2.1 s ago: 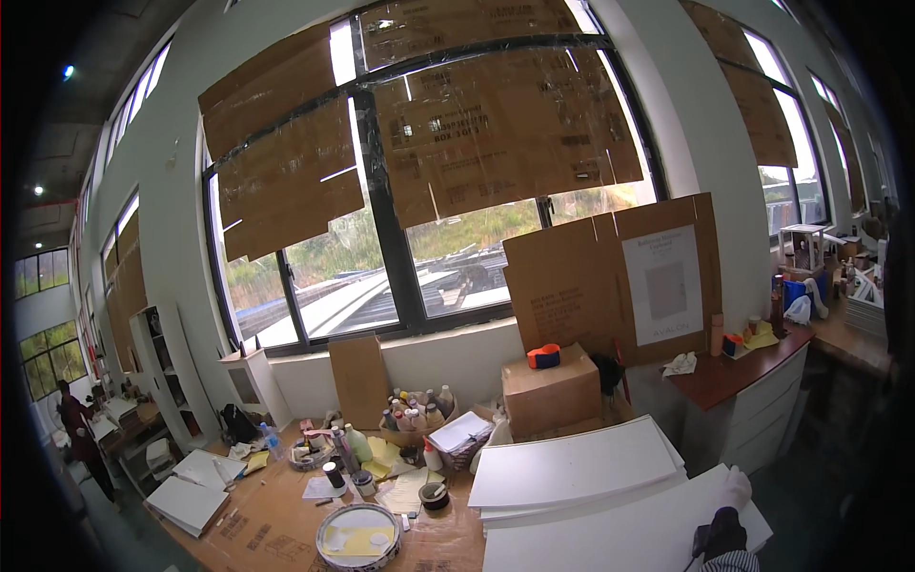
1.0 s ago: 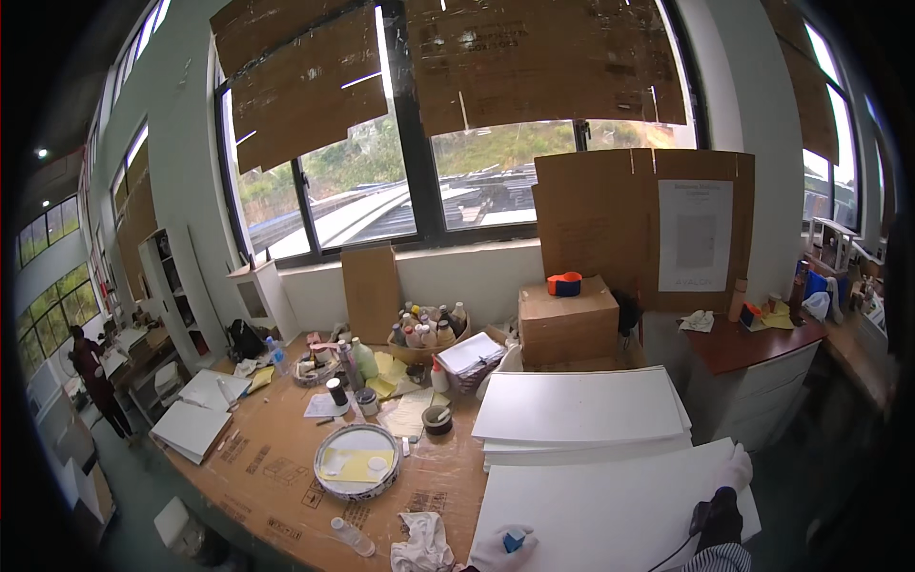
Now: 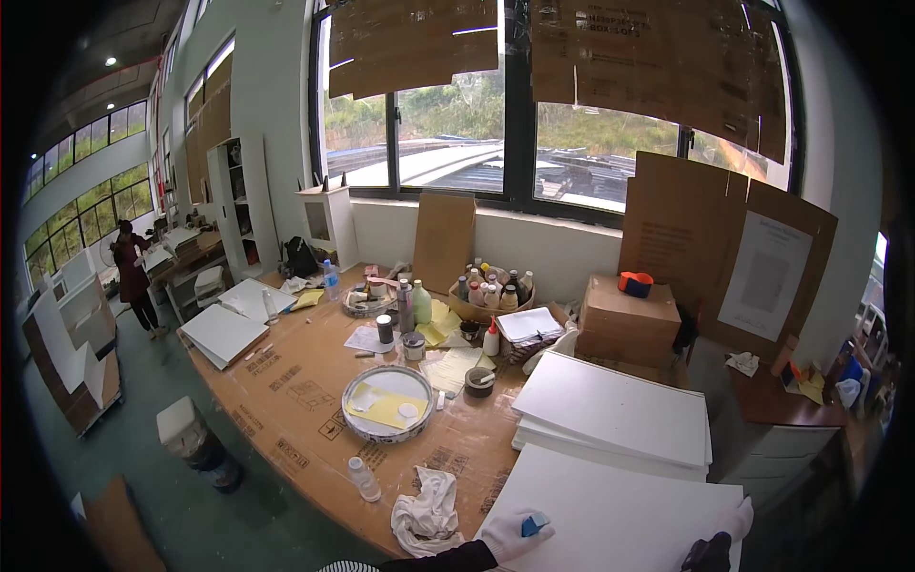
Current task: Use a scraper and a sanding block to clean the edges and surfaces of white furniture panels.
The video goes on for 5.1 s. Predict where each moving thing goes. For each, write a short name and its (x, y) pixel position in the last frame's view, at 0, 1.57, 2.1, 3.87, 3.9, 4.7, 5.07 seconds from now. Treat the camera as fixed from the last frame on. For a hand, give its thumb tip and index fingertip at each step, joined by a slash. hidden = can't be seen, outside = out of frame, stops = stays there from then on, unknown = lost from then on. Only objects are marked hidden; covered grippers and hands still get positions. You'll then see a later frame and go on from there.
white furniture panel: (622, 515) (623, 521) (610, 521) (586, 524) (584, 524) (625, 473) (579, 541)
blue sanding block: (533, 526) (502, 513) (498, 517) (431, 435) (423, 436) (395, 407) (414, 459)
thin metal scraper: hidden hidden hidden (721, 530) (719, 525) (731, 558) outside
left hand: (550, 531)/(545, 525) (517, 518)/(518, 515) (514, 527)/(515, 518) (447, 441)/(440, 430) (440, 442)/(432, 431) (419, 399)/(434, 397) (438, 463)/(449, 463)
right hand: (742, 500)/(749, 500) (733, 504)/(734, 508) (730, 503)/(729, 509) (730, 516)/(720, 519) (729, 509)/(718, 511) (811, 473)/(804, 470) (778, 561)/(775, 559)

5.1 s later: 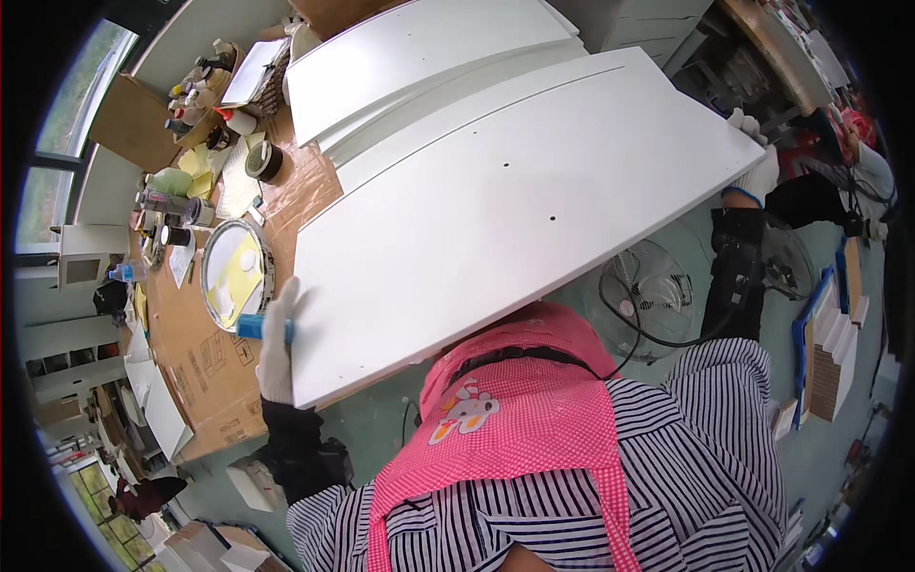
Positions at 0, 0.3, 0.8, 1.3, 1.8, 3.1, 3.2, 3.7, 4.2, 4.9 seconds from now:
white furniture panel: (493, 222) (475, 210) (456, 196) (475, 200) (505, 208) (506, 187) (506, 186) (504, 174) (498, 179) (626, 159)
blue sanding block: (263, 327) (232, 306) (220, 263) (238, 278) (306, 322) (331, 329) (333, 328) (355, 319) (350, 319) (429, 225)
thin metal scraper: (719, 157) (734, 172) (456, 349) (437, 336) (735, 244) (576, 182) (589, 172) (649, 128) (695, 94) (715, 320)
left hand: (277, 305)/(292, 281) (268, 287)/(268, 260) (262, 260)/(271, 236) (281, 274)/(285, 247) (340, 306)/(331, 282) (341, 311)/(332, 293) (346, 313)/(336, 294) (364, 298)/(357, 281) (361, 296)/(353, 280) (468, 212)/(458, 190)
right hand: (767, 143)/(763, 141) (730, 180)/(717, 182) (451, 360)/(425, 348) (430, 374)/(432, 383) (736, 252)/(731, 252) (573, 195)/(562, 171) (653, 117)/(656, 114) (414, 139)/(411, 126) (693, 91)/(695, 88) (711, 321)/(709, 318)

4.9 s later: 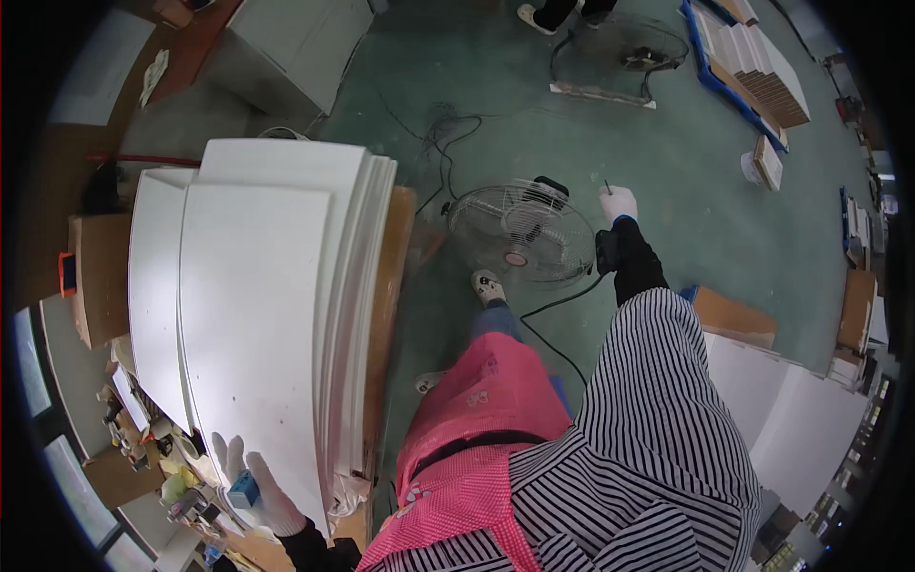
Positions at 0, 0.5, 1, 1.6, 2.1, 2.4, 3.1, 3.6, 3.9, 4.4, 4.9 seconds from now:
white furniture panel: (257, 322) (236, 223) (236, 223) (236, 223) (236, 223) (250, 258) (245, 357) (273, 371) (263, 411) (271, 422) (270, 416)
blue sanding block: (244, 490) (231, 460) (225, 476) (232, 463) (233, 460) (241, 448) (270, 442) (301, 517) (306, 513) (305, 530) (302, 527)
thin metal scraper: (608, 187) (559, 184) (551, 189) hidden hidden hidden (380, 105) (307, 320) (227, 300) (250, 399) (281, 440)
round wire floor fan: (522, 232) (510, 231) (507, 237) (508, 227) (509, 227) (509, 222) (506, 261) stops
left hand: (252, 456)/(241, 439) (229, 424)/(220, 425) (232, 441)/(225, 439) (231, 425)/(224, 426) (232, 424)/(225, 423) (241, 413)/(231, 414) (272, 408)/(265, 393) (295, 500)/(277, 494) (299, 496)/(279, 493) (291, 508)/(282, 500) (289, 510)/(282, 497)
right hand: (604, 195)/(601, 190) (554, 186)/(552, 188) (549, 197)/(552, 200) (559, 180)/(562, 189) (548, 180)/(552, 185) (555, 169)/(555, 172) (388, 112)/(387, 111) (275, 304)/(277, 305) (232, 315)/(231, 290) (255, 404)/(241, 391) (289, 442)/(278, 436)

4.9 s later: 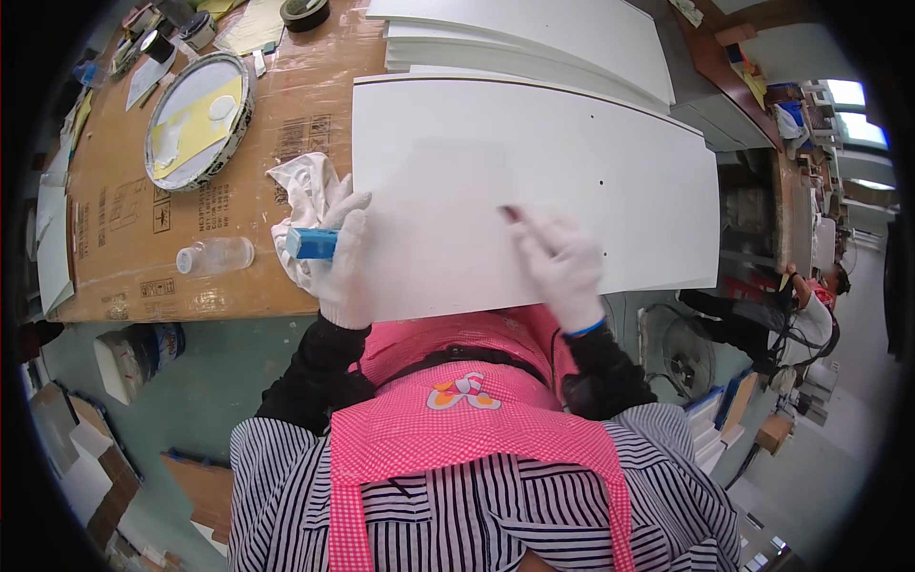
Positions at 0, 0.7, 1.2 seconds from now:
blue sanding block: (312, 243) (302, 259) (318, 270)
thin metal scraper: (518, 219) (553, 145) (483, 146)
left hand: (352, 219)/(363, 199) (342, 232)/(351, 214) (358, 241)/(366, 218)
right hand: (525, 233)/(519, 213) (542, 153)/(540, 139) (487, 161)/(487, 141)

